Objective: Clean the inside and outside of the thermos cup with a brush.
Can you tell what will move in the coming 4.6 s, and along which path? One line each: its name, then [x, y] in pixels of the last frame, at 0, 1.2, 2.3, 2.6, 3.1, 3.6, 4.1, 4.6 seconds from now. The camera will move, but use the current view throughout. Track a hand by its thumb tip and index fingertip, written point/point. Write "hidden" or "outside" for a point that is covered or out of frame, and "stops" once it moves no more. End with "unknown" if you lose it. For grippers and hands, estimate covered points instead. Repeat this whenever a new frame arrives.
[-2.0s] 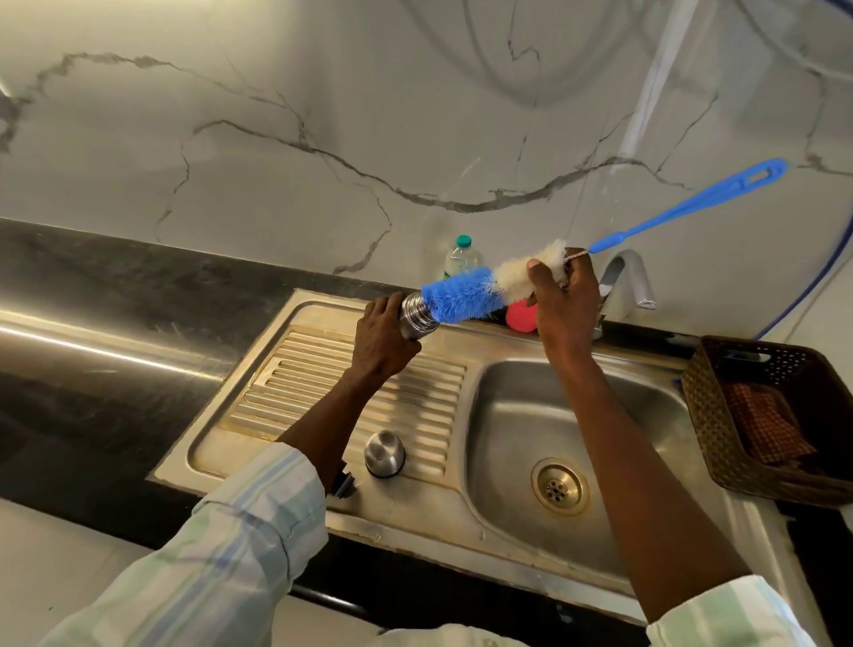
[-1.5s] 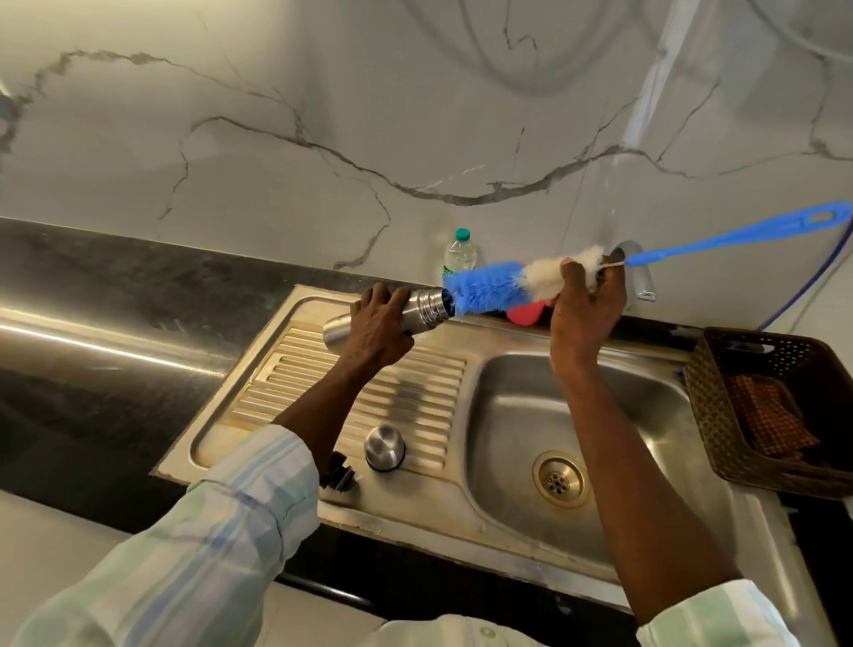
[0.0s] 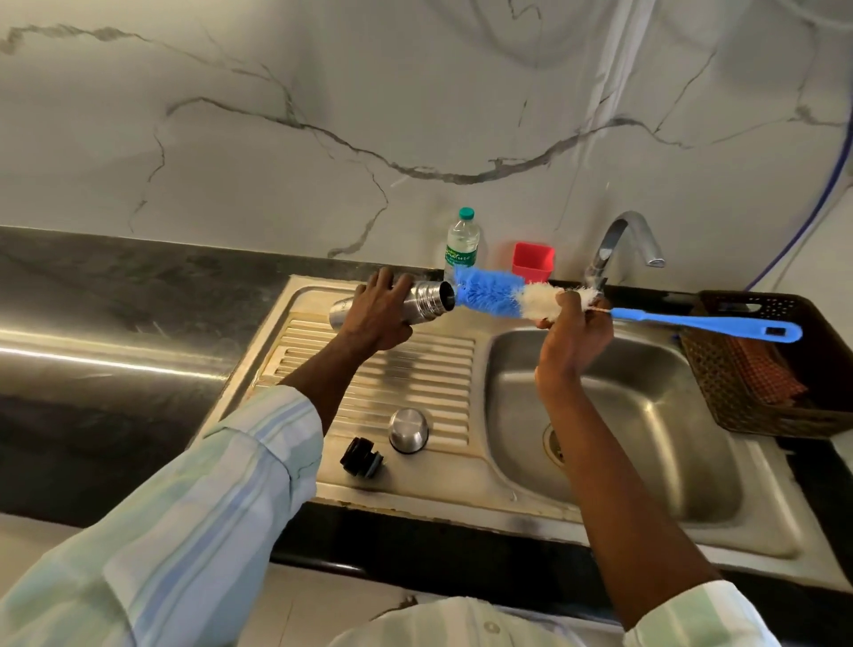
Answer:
stainless steel thermos: [393, 307] [441, 335] [451, 305] [411, 306] [413, 307] [427, 304] [452, 297] [449, 296]
blue and white bottle brush: [606, 311] [616, 350] [508, 401] [469, 406] [484, 403] [495, 400] [510, 387] [507, 390]
left hand: [408, 331]/[408, 284] [465, 368]/[477, 312] [417, 327]/[388, 285] [436, 309]/[439, 326] [432, 304]/[433, 318] [446, 301]/[447, 317] [474, 296]/[467, 313] [473, 295]/[464, 310]
right hand: [560, 296]/[567, 295] [577, 341]/[577, 338] [458, 368]/[473, 365] [413, 368]/[439, 360] [474, 370]/[459, 390] [483, 377]/[487, 395] [501, 357]/[495, 363] [505, 348]/[488, 378]

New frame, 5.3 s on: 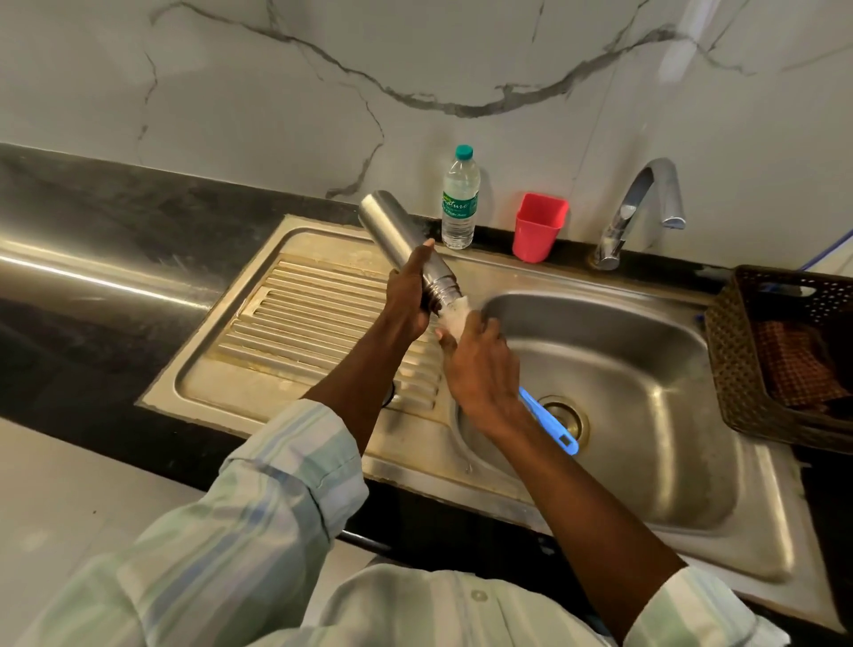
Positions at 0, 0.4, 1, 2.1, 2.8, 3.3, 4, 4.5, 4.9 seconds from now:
stainless steel thermos: [409, 247] [407, 244] [406, 227] [399, 229] [427, 225] [430, 245] [433, 236] stops
blue and white bottle brush: [477, 345] [461, 359] [436, 297] [427, 292] [457, 296] [461, 309] stops
left hand: [442, 249]/[430, 265] [431, 243]/[426, 259] [428, 224]/[429, 242] [417, 224]/[420, 240] [455, 228]/[437, 243] [450, 241]/[446, 260] [457, 235]/[446, 252] stops
right hand: [448, 328]/[477, 328] [458, 310]/[443, 343] [429, 312]/[429, 339] [440, 318]/[430, 336] [455, 300]/[460, 308] [468, 313]/[457, 326] [459, 312]/[466, 324] [462, 310]/[473, 313] [459, 311]/[468, 320]

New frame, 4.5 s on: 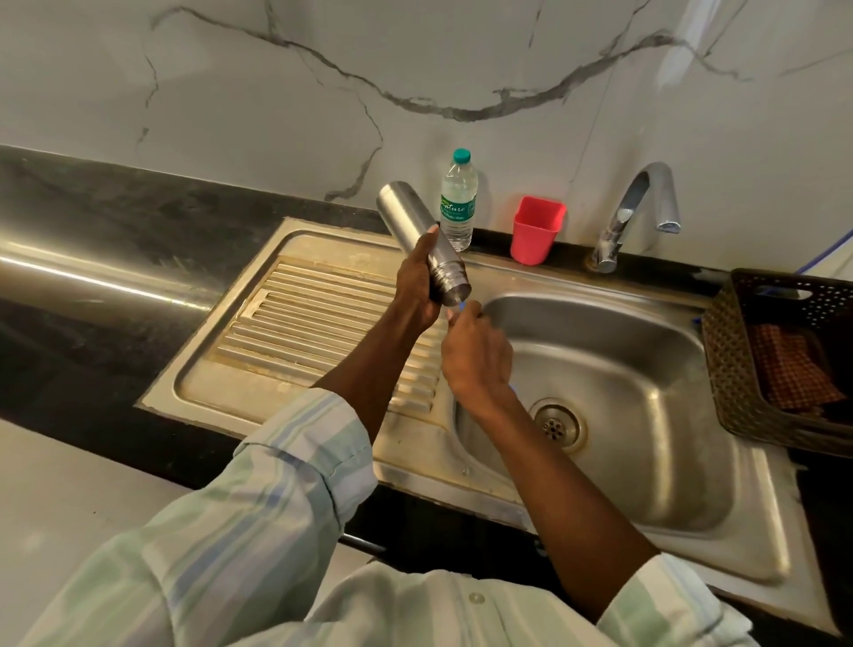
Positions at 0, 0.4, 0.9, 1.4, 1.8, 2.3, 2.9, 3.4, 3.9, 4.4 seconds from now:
blue and white bottle brush: [458, 304] [456, 306] [458, 301] [450, 305] [451, 306] [454, 299] [443, 309] [437, 303] stops
left hand: [448, 237]/[443, 251] [451, 235]/[439, 251] [454, 236]/[445, 253] [446, 231]/[441, 247] [439, 231]/[438, 247] [440, 231]/[441, 250] [440, 241]/[440, 260] [426, 238]/[432, 257] [432, 239]/[437, 257] [436, 238]/[438, 259]
right hand: [459, 314]/[470, 316] [456, 314]/[465, 323] [459, 313]/[470, 314] [450, 314]/[459, 314] [451, 316]/[457, 332] [456, 311]/[467, 314] [450, 318]/[435, 333] [446, 315]/[434, 328] [446, 315]/[440, 320] [447, 308]/[437, 317]

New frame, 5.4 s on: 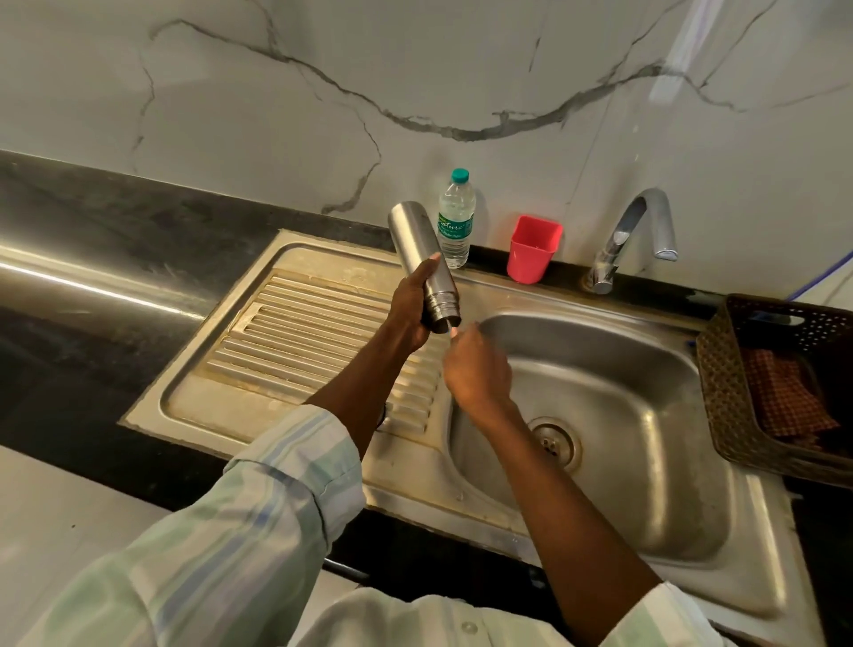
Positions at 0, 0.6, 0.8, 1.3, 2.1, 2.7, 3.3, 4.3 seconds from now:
stainless steel thermos: [425, 264] [419, 268] [422, 262] [421, 267] [419, 265] [420, 269] [427, 271] [407, 247]
left hand: [445, 260]/[441, 278] [441, 259]/[440, 278] [438, 259]/[438, 278] [434, 267]/[438, 286] [435, 263]/[436, 278] [439, 260]/[440, 280] [441, 266]/[443, 282] [424, 239]/[429, 254]
right hand: [455, 335]/[459, 346] [456, 334]/[458, 340] [445, 334]/[431, 342] [441, 339]/[431, 354] [443, 335]/[435, 341] [455, 337]/[449, 357] [454, 333]/[448, 345] [445, 329]/[430, 341]

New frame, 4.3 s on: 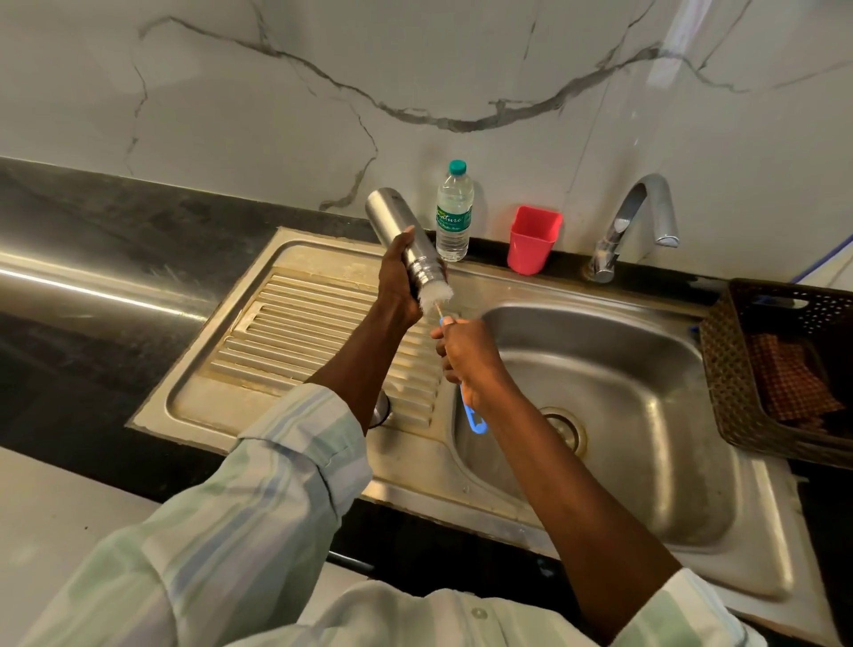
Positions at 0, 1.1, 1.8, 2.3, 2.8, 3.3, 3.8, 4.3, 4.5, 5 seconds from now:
stainless steel thermos: [407, 241] [401, 238] [410, 242] [409, 237] [422, 266] [426, 275] [436, 265] [428, 266] [416, 266] [377, 232]
blue and white bottle brush: [440, 312] [451, 310] [446, 314] [449, 312] [460, 319] [462, 323] [469, 320] [468, 320] [453, 334] [474, 346]
left hand: [423, 233]/[429, 248] [422, 232]/[421, 247] [430, 237]/[430, 253] [432, 235]/[433, 248] [455, 257]/[433, 267] [466, 255]/[440, 273] [468, 246]/[450, 267] [456, 241]/[444, 261] [443, 261]/[427, 272] [400, 224]/[394, 235]
right hand: [447, 323]/[432, 336] [461, 325]/[460, 323] [457, 323]/[453, 321] [465, 323]/[462, 326] [465, 329]/[468, 323] [472, 331]/[474, 327] [478, 324]/[480, 327] [472, 320]/[475, 327] [459, 334]/[449, 355] [488, 348]/[490, 372]

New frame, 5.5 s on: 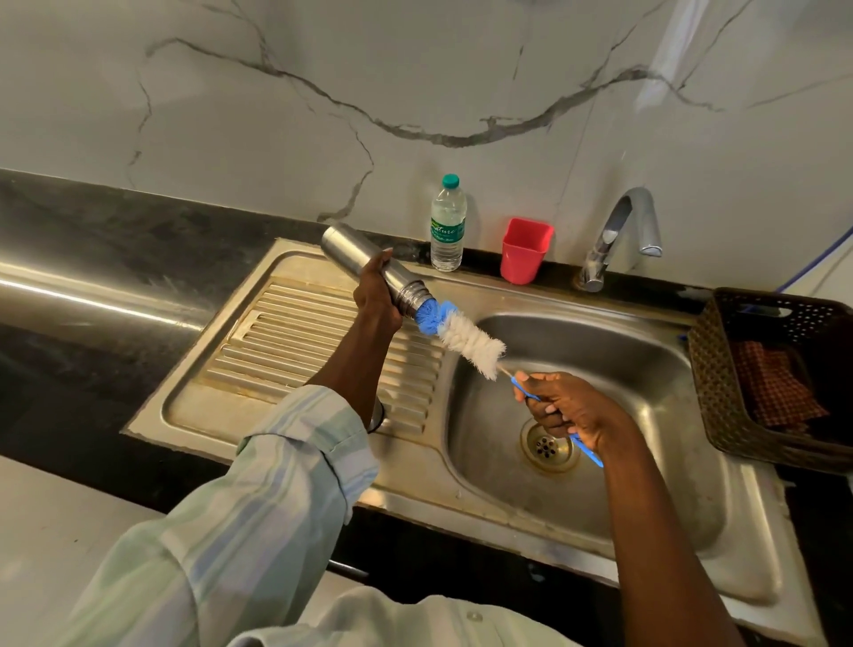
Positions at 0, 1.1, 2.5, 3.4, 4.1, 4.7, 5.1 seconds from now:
stainless steel thermos: [375, 268] [386, 282] [464, 363] [454, 364] [464, 355] [474, 338] [476, 350]
blue and white bottle brush: [503, 370] [557, 360] [555, 366] [532, 365] [543, 364] [526, 384] [532, 374]
left hand: [397, 253]/[389, 269] [409, 259]/[406, 275] [461, 337]/[473, 364] [464, 338]/[479, 355] [469, 327]/[484, 342] [470, 314]/[487, 339] [468, 325]/[487, 350]
right hand: [519, 377]/[521, 403] [492, 331]/[490, 324] [514, 310]/[523, 296] [484, 324]/[498, 299] [495, 304]/[506, 285] [475, 348]/[482, 316] [486, 333]/[497, 297]

